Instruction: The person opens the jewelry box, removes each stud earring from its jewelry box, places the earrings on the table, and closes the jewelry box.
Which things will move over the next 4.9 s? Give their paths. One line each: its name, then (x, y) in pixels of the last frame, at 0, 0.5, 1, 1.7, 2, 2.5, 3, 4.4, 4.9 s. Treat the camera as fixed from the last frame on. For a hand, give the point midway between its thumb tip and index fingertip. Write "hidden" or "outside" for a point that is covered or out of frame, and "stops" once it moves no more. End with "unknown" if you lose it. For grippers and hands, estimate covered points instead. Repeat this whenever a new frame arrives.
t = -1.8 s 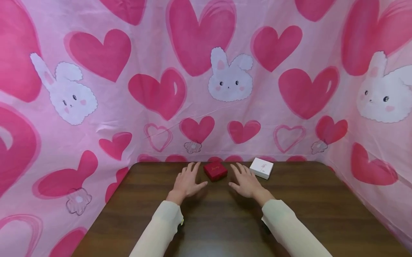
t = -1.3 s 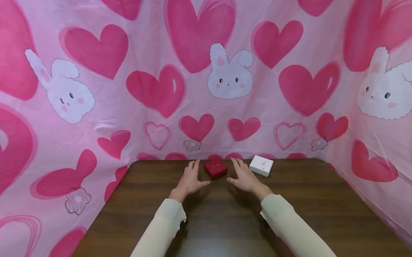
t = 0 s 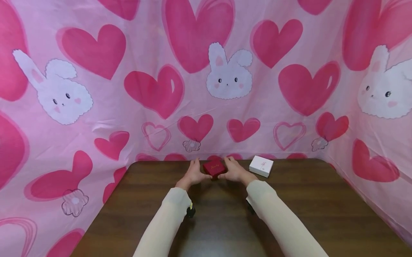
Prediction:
red jewelry box base: (215, 173) (215, 173) (215, 173) (215, 175) (215, 175) (216, 176) (219, 177) (225, 190) (227, 195)
red box lid with gold lettering: (214, 166) (215, 167) (214, 167) (214, 168) (215, 169) (216, 169) (218, 169) (224, 182) (227, 186)
left hand: (205, 167) (207, 169) (211, 172) (210, 175) (210, 176) (211, 175) (214, 174) (220, 187) (222, 190)
right hand: (220, 168) (218, 170) (218, 174) (219, 174) (220, 175) (222, 174) (224, 174) (231, 188) (234, 194)

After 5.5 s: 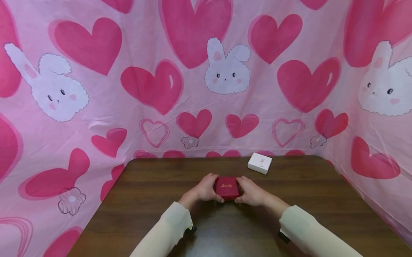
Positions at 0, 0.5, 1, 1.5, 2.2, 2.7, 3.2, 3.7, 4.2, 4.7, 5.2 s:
right hand: (234, 194) (236, 197) (237, 197) (232, 188) (223, 195) stops

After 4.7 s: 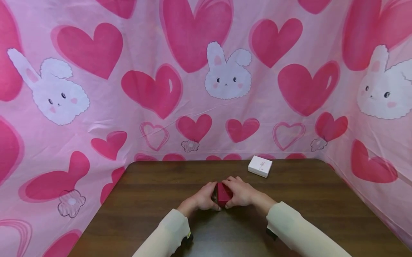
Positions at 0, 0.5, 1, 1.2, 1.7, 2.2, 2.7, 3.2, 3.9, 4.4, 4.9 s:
red box lid with gold lettering: (225, 192) (225, 191) (225, 191) (225, 190) (226, 190) (229, 190) (231, 191) (231, 191) (235, 191) (237, 191) (239, 191)
right hand: (223, 197) (223, 196) (223, 196) (223, 196) (224, 194) (227, 195) (228, 196) (229, 196) (234, 196) (236, 196) (239, 196)

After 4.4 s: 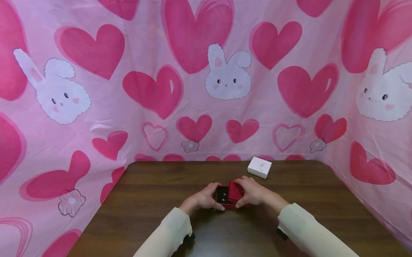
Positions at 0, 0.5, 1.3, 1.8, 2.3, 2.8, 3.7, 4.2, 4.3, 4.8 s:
red box lid with gold lettering: (236, 191) (238, 191) (241, 190) (241, 188) (242, 187) (244, 187) (251, 187) stops
right hand: (236, 196) (238, 196) (242, 194) (243, 192) (244, 191) (247, 190) (254, 191) stops

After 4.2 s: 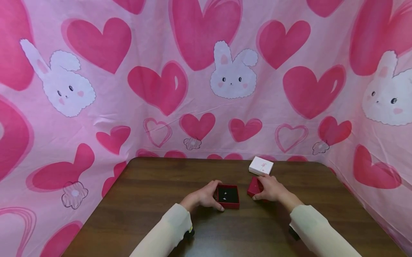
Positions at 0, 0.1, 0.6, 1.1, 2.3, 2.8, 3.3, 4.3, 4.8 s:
right hand: (256, 192) (256, 192) (257, 190) (257, 188) (249, 189) (243, 189) (237, 191) (227, 194) (226, 194)

